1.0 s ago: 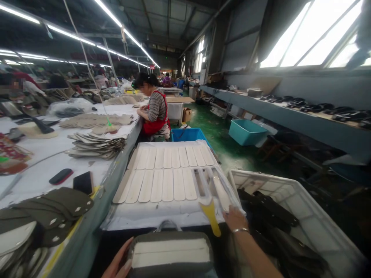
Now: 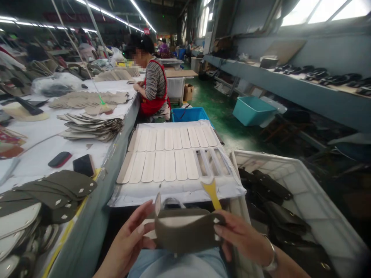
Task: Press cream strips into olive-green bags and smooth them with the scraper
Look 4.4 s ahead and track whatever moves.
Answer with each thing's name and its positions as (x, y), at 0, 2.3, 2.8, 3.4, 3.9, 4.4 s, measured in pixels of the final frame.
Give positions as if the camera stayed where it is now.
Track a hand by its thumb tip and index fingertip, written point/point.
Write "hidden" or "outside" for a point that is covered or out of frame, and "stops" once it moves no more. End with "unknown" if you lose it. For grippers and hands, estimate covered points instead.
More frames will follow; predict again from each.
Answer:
olive-green bag: (177, 234) (175, 227) (170, 229) (176, 229) stops
olive-green base panel with cream backing: (187, 232) (175, 221) (166, 223) (173, 223) (177, 222) (181, 223)
left hand: (145, 219)/(148, 199) (137, 222)/(132, 233) (135, 226)/(128, 236) (137, 228)/(130, 237) (197, 241)/(200, 210) (207, 237)/(209, 211)

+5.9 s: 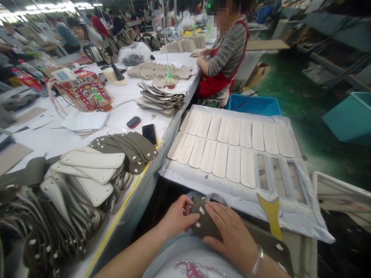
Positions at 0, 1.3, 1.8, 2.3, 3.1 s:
olive-green bag: (235, 236) (240, 242) (237, 237) (230, 237) (245, 249)
olive-green base panel with cream backing: (238, 234) (242, 240) (239, 234) (230, 233) (247, 247)
left hand: (198, 216)/(193, 207) (198, 220)/(192, 209) (199, 217)/(195, 209) (215, 244)/(224, 213) outside/(257, 227)
right hand: (207, 238)/(205, 208) (197, 232)/(203, 206) (233, 252)/(227, 229) (238, 257)/(239, 221) (256, 233)/(255, 229)

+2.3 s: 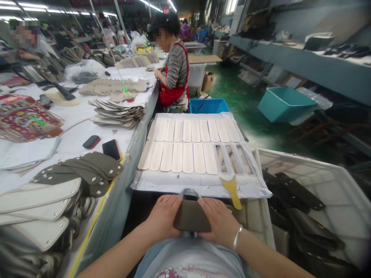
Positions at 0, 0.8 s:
olive-green bag: (191, 219) (203, 224)
olive-green base panel with cream backing: (191, 215) (204, 221)
left hand: (180, 230)/(184, 201) (209, 245)/(209, 202)
right hand: (200, 233)/(197, 203) (208, 207)/(211, 205)

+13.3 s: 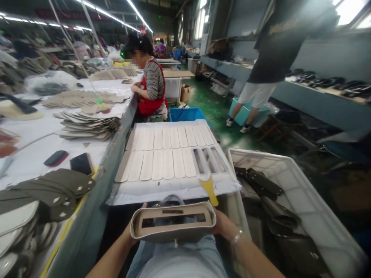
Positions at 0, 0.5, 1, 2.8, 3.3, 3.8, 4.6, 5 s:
cream strip with olive insert: (189, 162) (189, 162) (189, 162) (189, 160) (202, 156) (199, 158) (178, 190) (181, 208)
left hand: (148, 204)/(152, 209) (135, 222)/(129, 231) (134, 223)/(130, 235) (171, 191)/(178, 173) (173, 192)/(178, 175) (182, 156)/(180, 150) (149, 210)/(149, 207) (142, 219)/(143, 214)
right hand: (208, 208)/(202, 215) (205, 218)/(204, 224) (209, 210)/(207, 218) (190, 159)/(191, 160) (203, 155)/(198, 160) (215, 152)/(202, 149) (197, 207)/(194, 182) (203, 218)/(188, 197)

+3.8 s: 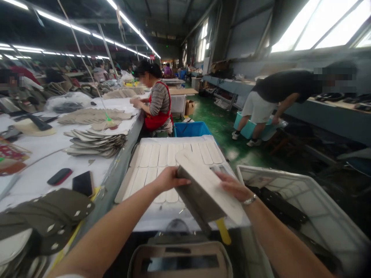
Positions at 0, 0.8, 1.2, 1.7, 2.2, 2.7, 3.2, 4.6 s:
yellow scraper: (223, 230) (223, 230) (223, 230) (223, 230) (223, 230) (223, 230) (223, 230) (219, 220)
olive-green bag: (180, 260) (180, 260) (175, 266) (174, 266) (176, 276) (177, 267) (176, 271) (175, 263)
cream strip with olive insert: (208, 186) (184, 235) (189, 258) (172, 269) outside outside (172, 271) (184, 269)
left hand: (189, 182)/(185, 175) (149, 261)/(148, 256) (139, 270)/(142, 260) (126, 277)/(131, 252) outside/(139, 250) outside/(146, 258) outside/(145, 247) outside/(207, 274)
right hand: (226, 181)/(210, 174) (209, 256)/(203, 222) (216, 271)/(197, 241) outside/(179, 263) outside/(179, 270) outside/(177, 274) unknown

